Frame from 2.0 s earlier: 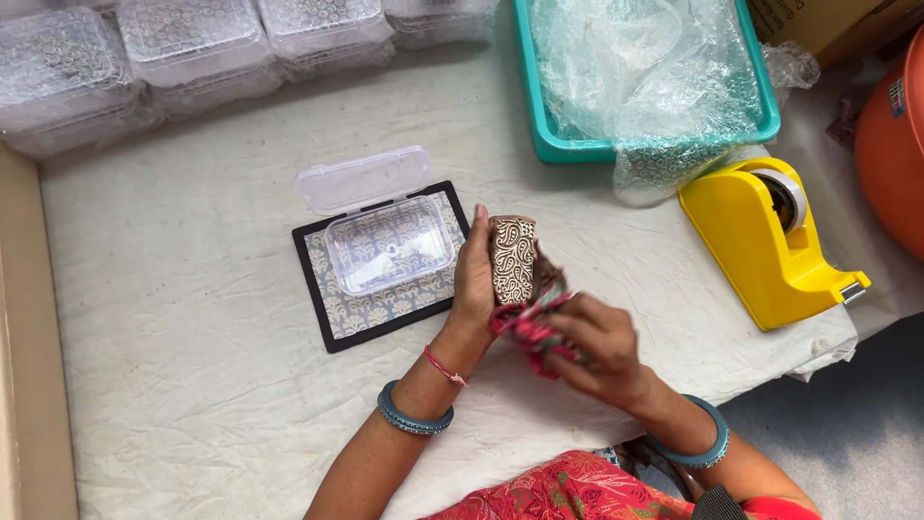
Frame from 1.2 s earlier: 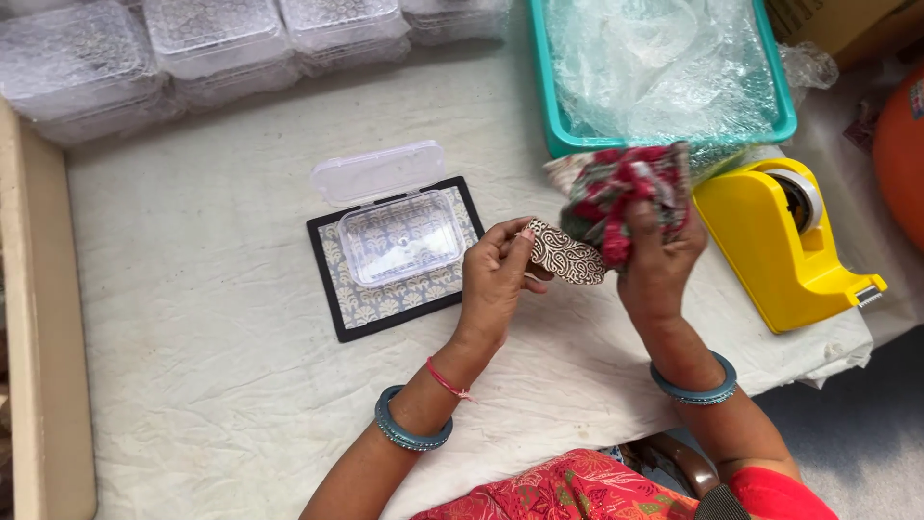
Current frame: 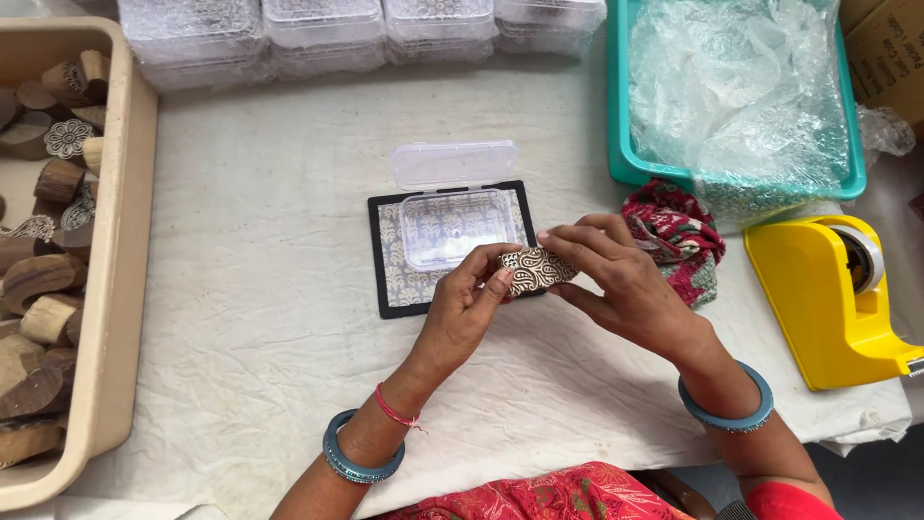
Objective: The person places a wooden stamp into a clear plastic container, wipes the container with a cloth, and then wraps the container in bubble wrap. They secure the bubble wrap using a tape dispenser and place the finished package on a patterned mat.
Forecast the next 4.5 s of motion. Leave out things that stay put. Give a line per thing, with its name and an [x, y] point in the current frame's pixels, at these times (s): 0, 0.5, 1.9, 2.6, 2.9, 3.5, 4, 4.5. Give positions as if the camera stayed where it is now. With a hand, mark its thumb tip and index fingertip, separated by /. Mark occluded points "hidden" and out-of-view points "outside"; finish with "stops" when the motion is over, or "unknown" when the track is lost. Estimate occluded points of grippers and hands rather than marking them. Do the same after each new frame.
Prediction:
carved wooden stamp: [536, 269] [459, 225] [453, 224] [453, 224] [453, 224] [453, 224] [453, 224] [442, 221]
left hand: [506, 268]/[517, 246] [439, 276]/[399, 221] [394, 253]/[397, 216] [429, 280]/[413, 229] [430, 280]/[412, 228] [432, 277]/[414, 232] [429, 275]/[414, 230] [406, 241]/[390, 210]
right hand: [556, 291]/[548, 231] [472, 245]/[463, 204] [481, 259]/[472, 238] [492, 279]/[486, 195] [488, 277]/[485, 198] [487, 276]/[483, 204] [488, 274]/[485, 197] [479, 268]/[485, 190]

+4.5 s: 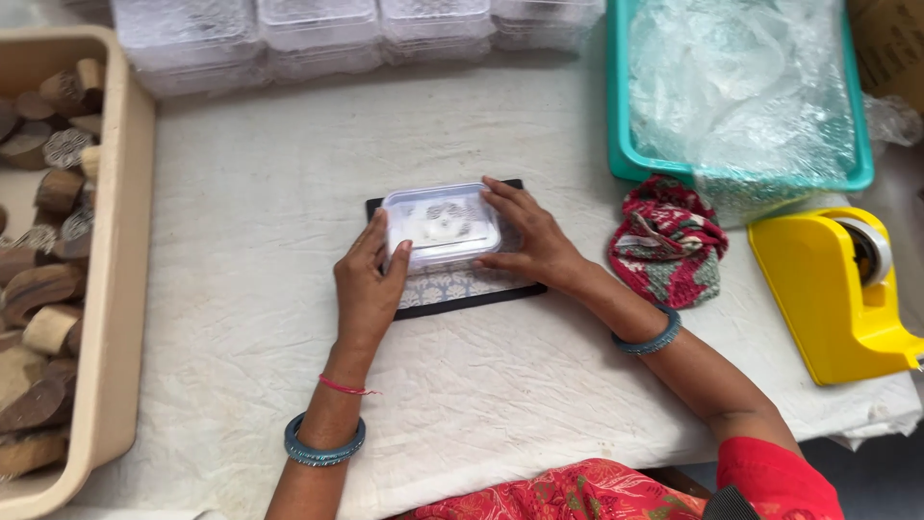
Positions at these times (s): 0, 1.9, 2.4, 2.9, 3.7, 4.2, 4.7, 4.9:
bubble wrap sheet: hidden [732, 45] [757, 34] [788, 20] [858, 48] [915, 71] [607, 77] [518, 69]
left hand: [407, 242]/[390, 212] outside unknown
right hand: [479, 267]/[483, 190] [744, 60]/[771, 40] [697, 154]/[696, 149] unknown

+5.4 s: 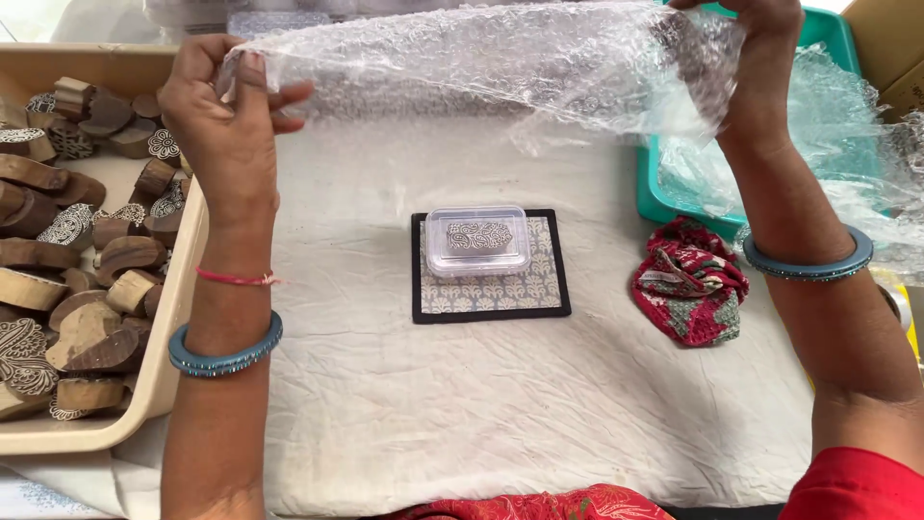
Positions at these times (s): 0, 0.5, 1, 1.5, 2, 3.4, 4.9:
clear plastic container with hinged lid: [476, 241] [476, 241] [476, 241] [476, 241] [477, 251] [473, 245] [454, 256]
bubble wrap sheet: [491, 72] [475, 235] [464, 250] [456, 248] [475, 250] [456, 250] [472, 272]
left hand: [266, 49]/[264, 51] [347, 328]/[355, 303] [370, 362]/[359, 326] [455, 307]/[438, 227] [457, 303]/[438, 201] [346, 232]/[338, 189] [429, 271]/[436, 255]
right hand: [698, 0]/[691, 2] [609, 262]/[575, 249] [577, 250]/[562, 217] [462, 281]/[456, 219] [506, 302]/[513, 210] [507, 220]/[495, 185] [465, 290]/[464, 228]

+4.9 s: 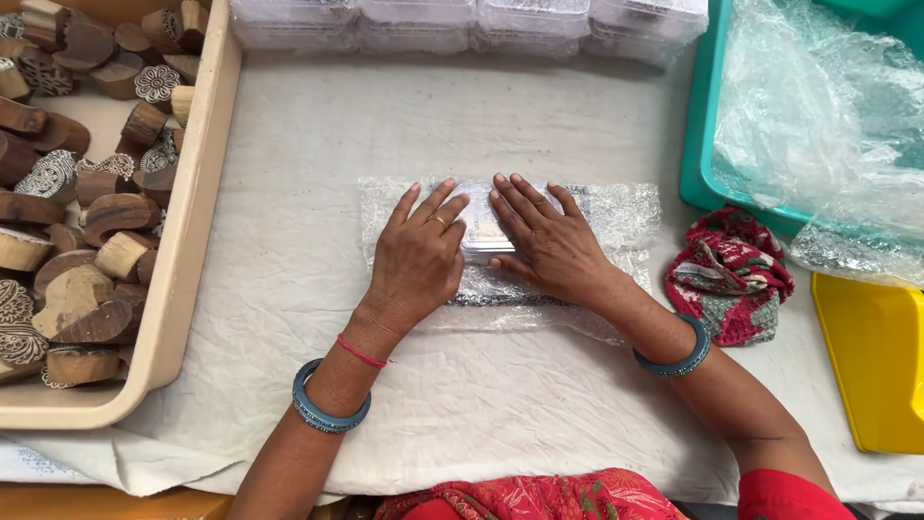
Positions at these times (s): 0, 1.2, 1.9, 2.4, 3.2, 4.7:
clear plastic container with hinged lid: [481, 225] [491, 221] [490, 220] [488, 218] [504, 221] [486, 223]
bubble wrap sheet: [502, 246] [502, 220] [501, 219] [502, 217] [504, 223] [496, 221]
left hand: [454, 242]/[463, 224] [484, 230]/[482, 209] [419, 230]/[408, 217] [439, 214]/[441, 197] [505, 249]/[506, 212] [490, 236]/[473, 169]
right hand: [491, 263]/[494, 194] [522, 199]/[520, 187] [517, 196]/[521, 193] [518, 196]/[524, 193] [565, 233]/[579, 189] [499, 212]/[505, 178]

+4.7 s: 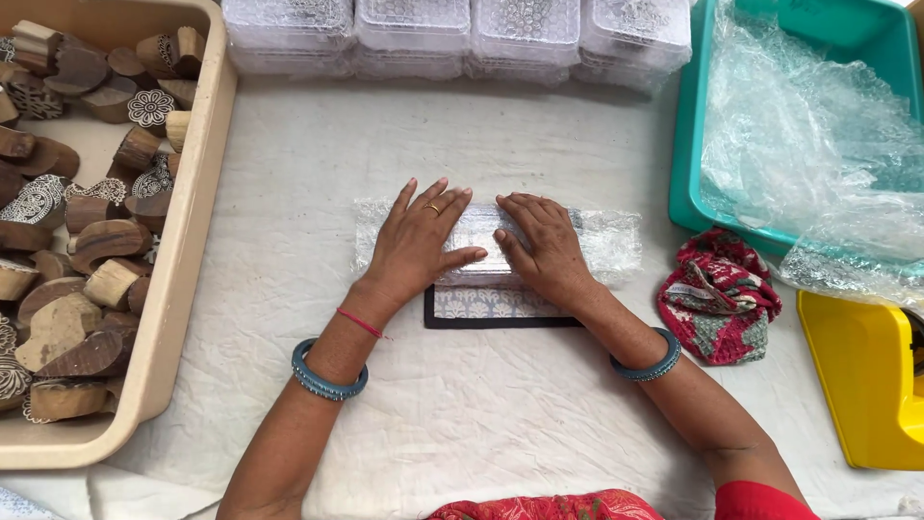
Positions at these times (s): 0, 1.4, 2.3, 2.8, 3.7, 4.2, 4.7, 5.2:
clear plastic container with hinged lid: [482, 243] [518, 242] [522, 239] [523, 236] [516, 236] [515, 238] [491, 238] [493, 245]
bubble wrap sheet: [494, 241] [509, 243] [517, 238] [518, 234] [513, 235] [511, 237] [495, 238] [497, 243]
piece of clear tape: hidden hidden hidden hidden outside [752, 313] [502, 213] [496, 219]
left hand: [488, 256]/[471, 189] [485, 231]/[496, 210] [498, 231]/[500, 218] [500, 227]/[502, 216] [492, 228]/[494, 217] [495, 227]/[497, 216] [491, 230]/[492, 222] [493, 231]/[488, 215]
right hand: [496, 232]/[502, 198] [542, 218]/[531, 199] outside outside outside [784, 322]/[779, 313] [513, 213]/[512, 213] [508, 217]/[513, 213]

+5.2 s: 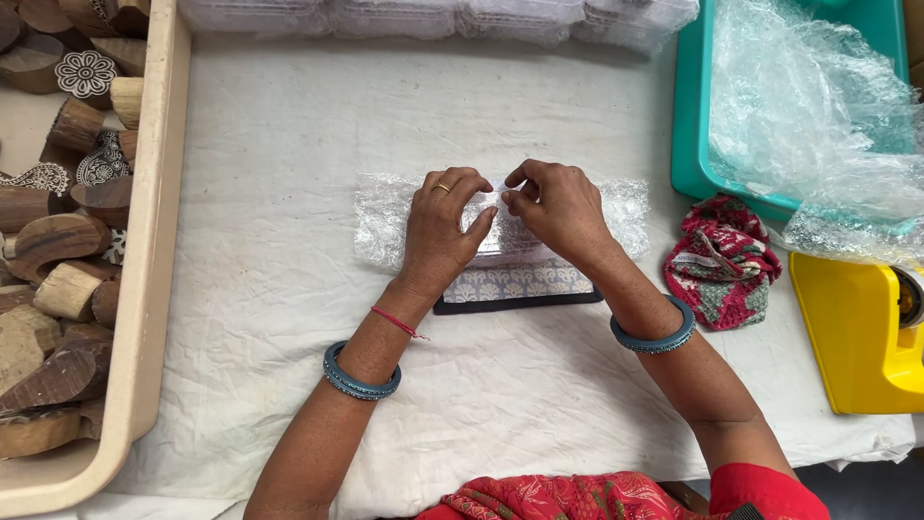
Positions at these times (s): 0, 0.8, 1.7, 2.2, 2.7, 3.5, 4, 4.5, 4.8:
bubble wrap sheet: [500, 224] [507, 219] [498, 227] [479, 225] [481, 224] [478, 222] [480, 220] stops
left hand: [497, 212]/[490, 194] [495, 209]/[498, 192] [574, 232]/[578, 201] [566, 221]/[566, 202] [573, 228]/[568, 205] [574, 234]/[571, 202] [572, 229]/[563, 212] [577, 239]/[572, 184] [584, 245]/[588, 145]
right hand: [510, 195]/[514, 189] [544, 218]/[572, 218] [601, 200]/[603, 167] [577, 222]/[575, 199] [573, 238]/[577, 225] [580, 234]/[576, 215] [578, 222]/[629, 164] [597, 204]/[607, 197] [591, 204]/[606, 193]

